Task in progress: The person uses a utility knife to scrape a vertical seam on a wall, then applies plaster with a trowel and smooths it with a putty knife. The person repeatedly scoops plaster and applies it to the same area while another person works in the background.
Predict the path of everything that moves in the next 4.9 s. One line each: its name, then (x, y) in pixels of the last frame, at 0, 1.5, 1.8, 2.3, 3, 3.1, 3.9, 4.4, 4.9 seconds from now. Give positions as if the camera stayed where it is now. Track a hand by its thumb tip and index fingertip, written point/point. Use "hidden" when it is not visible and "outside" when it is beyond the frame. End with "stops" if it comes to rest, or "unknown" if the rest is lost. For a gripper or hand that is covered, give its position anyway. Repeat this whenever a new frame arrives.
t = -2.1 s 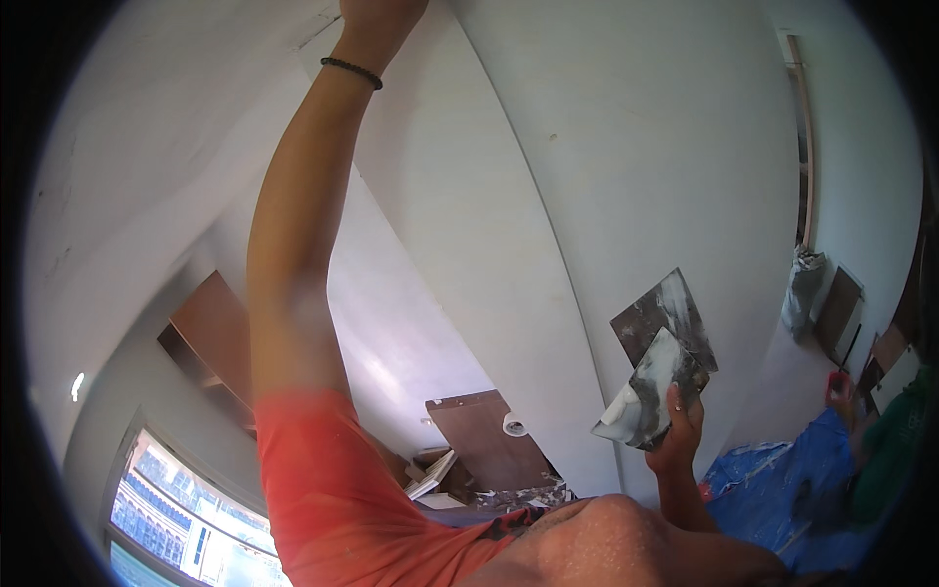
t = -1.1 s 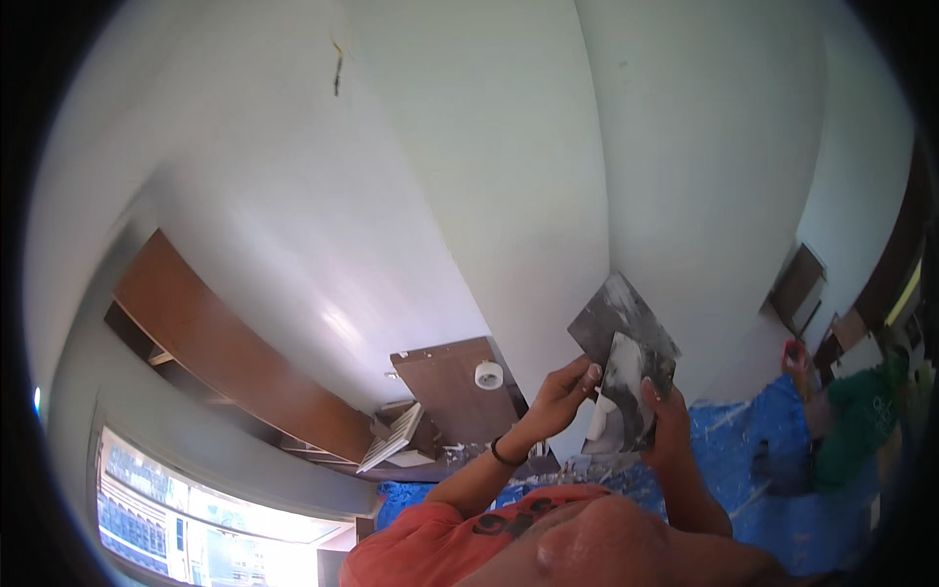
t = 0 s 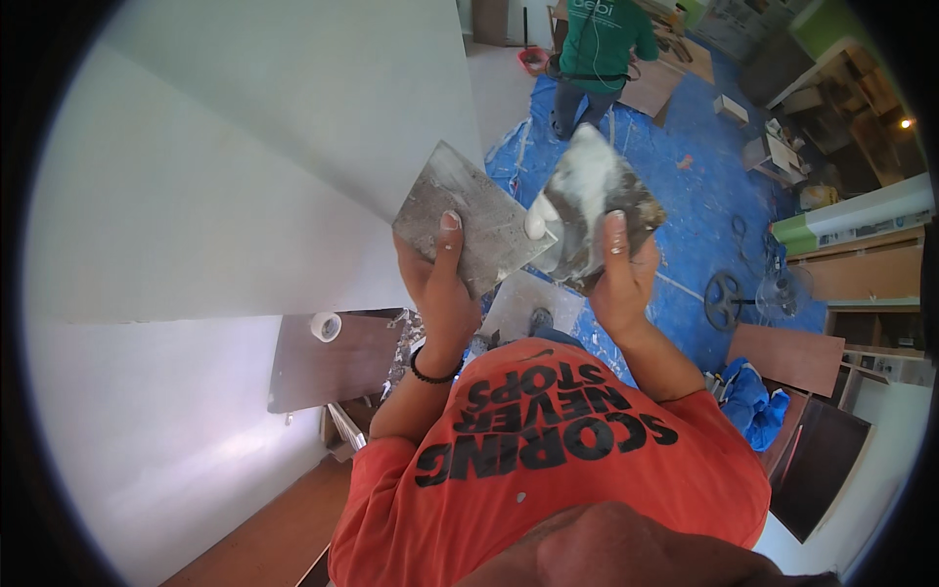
gray metal scraper blade: (467, 220) hidden hidden hidden hidden hidden hidden hidden (644, 249)
plaster-covered metal scraper blade: (591, 208) (701, 220) (700, 218) (697, 214) (698, 225) (696, 224) (703, 249) (696, 253) (631, 197)
right hand: (611, 221)/(598, 191) (718, 237)/(711, 215) (716, 233)/(707, 214) (714, 230)/(710, 206) (713, 237)/(707, 217) (711, 239)/(704, 219) (719, 266)/(713, 248) (716, 269)/(711, 251) (649, 219)/(628, 202)

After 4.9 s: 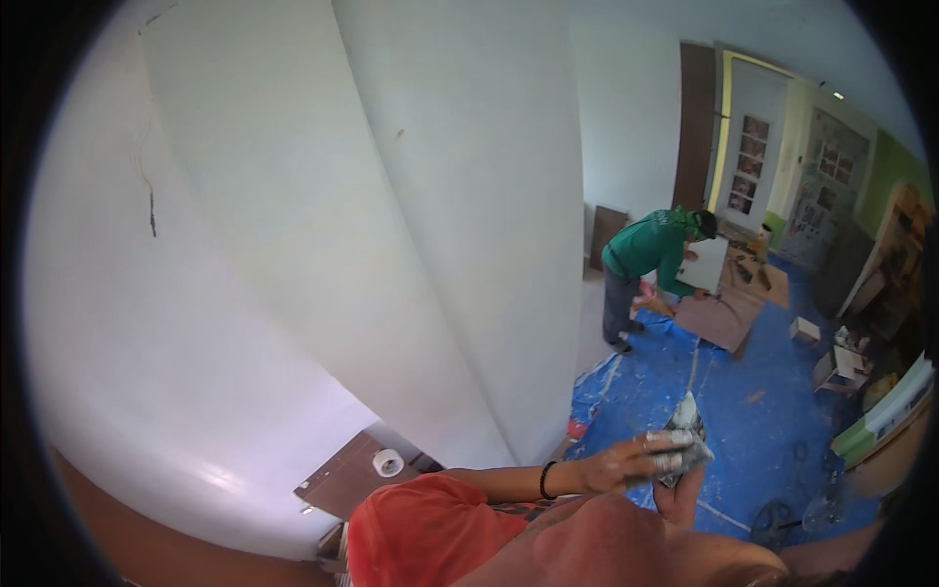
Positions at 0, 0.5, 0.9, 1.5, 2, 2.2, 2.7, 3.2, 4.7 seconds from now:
gray metal scraper blade: (678, 452) (566, 387) (632, 421) hidden hidden hidden hidden hidden (707, 444)
plaster-covered metal scraper blade: (685, 421) (702, 399) (695, 405) (719, 428) (731, 431) (732, 433) (733, 432) (733, 435) (703, 406)
left hand: (648, 472)/(677, 453) (567, 401)/(574, 384) (624, 414)/(628, 406) outside outside outside outside outside (672, 467)/(703, 467)
right hand: (696, 439)/(682, 426) (722, 401)/(718, 384) (695, 418)/(690, 409) (748, 423)/(747, 416) (760, 425)/(756, 416) (759, 428)/(759, 421) (761, 428)/(758, 420) (761, 428)/(757, 421) (715, 421)/(694, 412)

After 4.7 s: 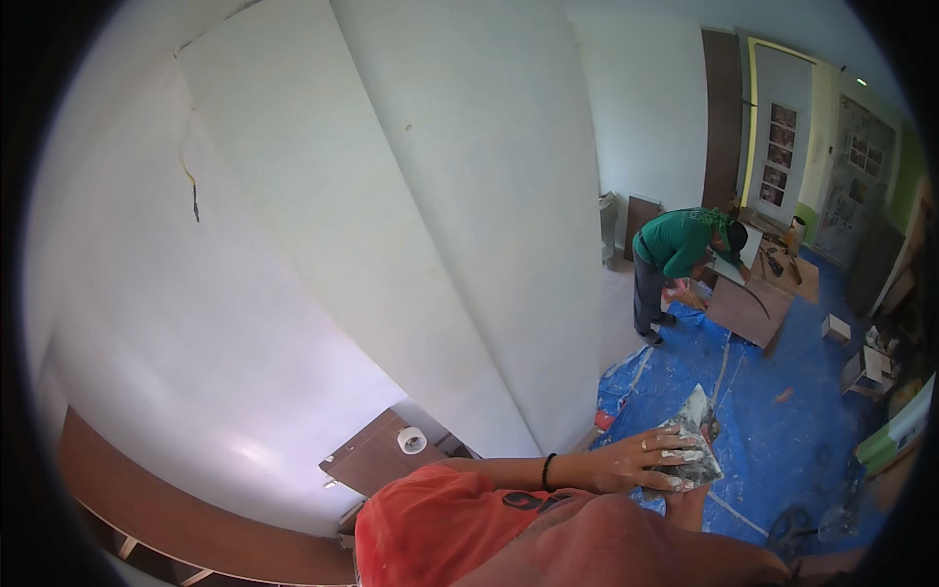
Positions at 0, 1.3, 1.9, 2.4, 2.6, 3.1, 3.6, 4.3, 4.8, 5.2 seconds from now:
gray metal scraper blade: (687, 456) (545, 439) (480, 411) hidden hidden hidden hidden hidden (529, 473) (495, 501)
plaster-covered metal scraper blade: (695, 415) (664, 415) (582, 453) (573, 413) (562, 414) (537, 417) (597, 390) (625, 412) (573, 473) (578, 481)
left hand: (651, 475)/(677, 480) (540, 430)/(545, 421) (461, 411)/(449, 392) unknown
right hand: (706, 432)/(687, 420) (686, 413)/(687, 396) (595, 446)/(586, 436) (585, 410)/(575, 405) (581, 409)/(567, 403) (555, 412)/(543, 404) (617, 392)/(605, 384) (638, 396)/(624, 391) (591, 470)/(569, 456) (594, 491)/(575, 492)

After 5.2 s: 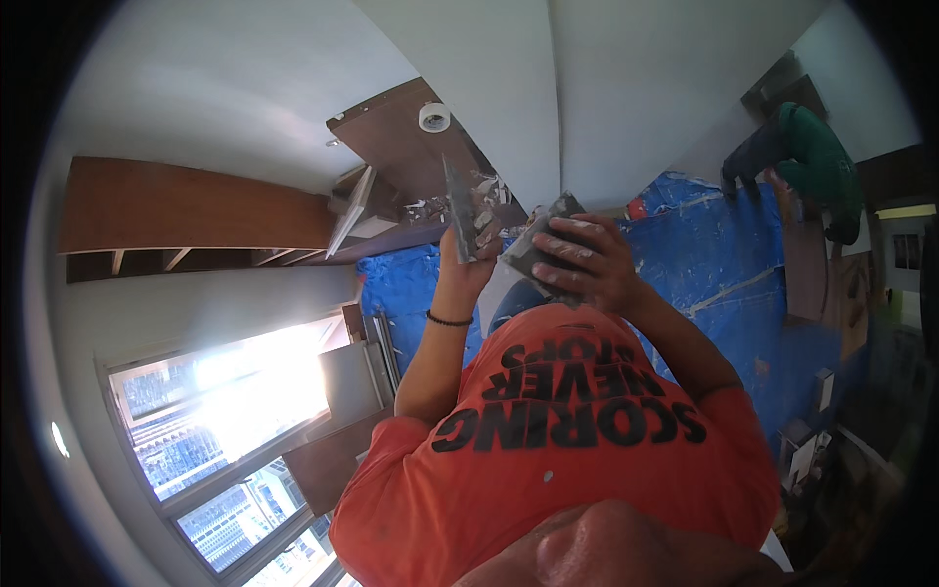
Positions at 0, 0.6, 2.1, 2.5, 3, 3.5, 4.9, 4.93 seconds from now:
gray metal scraper blade: (461, 210) (577, 251) (734, 298) (684, 267) (636, 261) (642, 318) (810, 371) (816, 373)
plaster-covered metal scraper blade: (552, 247) (610, 252) (647, 431) (649, 477) (642, 469) (638, 465) (768, 462) (765, 458)
left hand: (470, 211)/(489, 192) (591, 247)/(618, 261) (731, 293)/(734, 290) (698, 257)/(694, 254) (633, 249)/(643, 240) (646, 324)/(644, 317) (813, 372)/(809, 369) (820, 374)/(816, 371)
right hand: (560, 272)/(538, 257) (596, 284)/(591, 266) (662, 420)/(655, 399) (663, 473)/(657, 461) (567, 452)/(566, 450) (633, 472)/(631, 472) (769, 466)/(765, 469) (766, 463)/(762, 465)

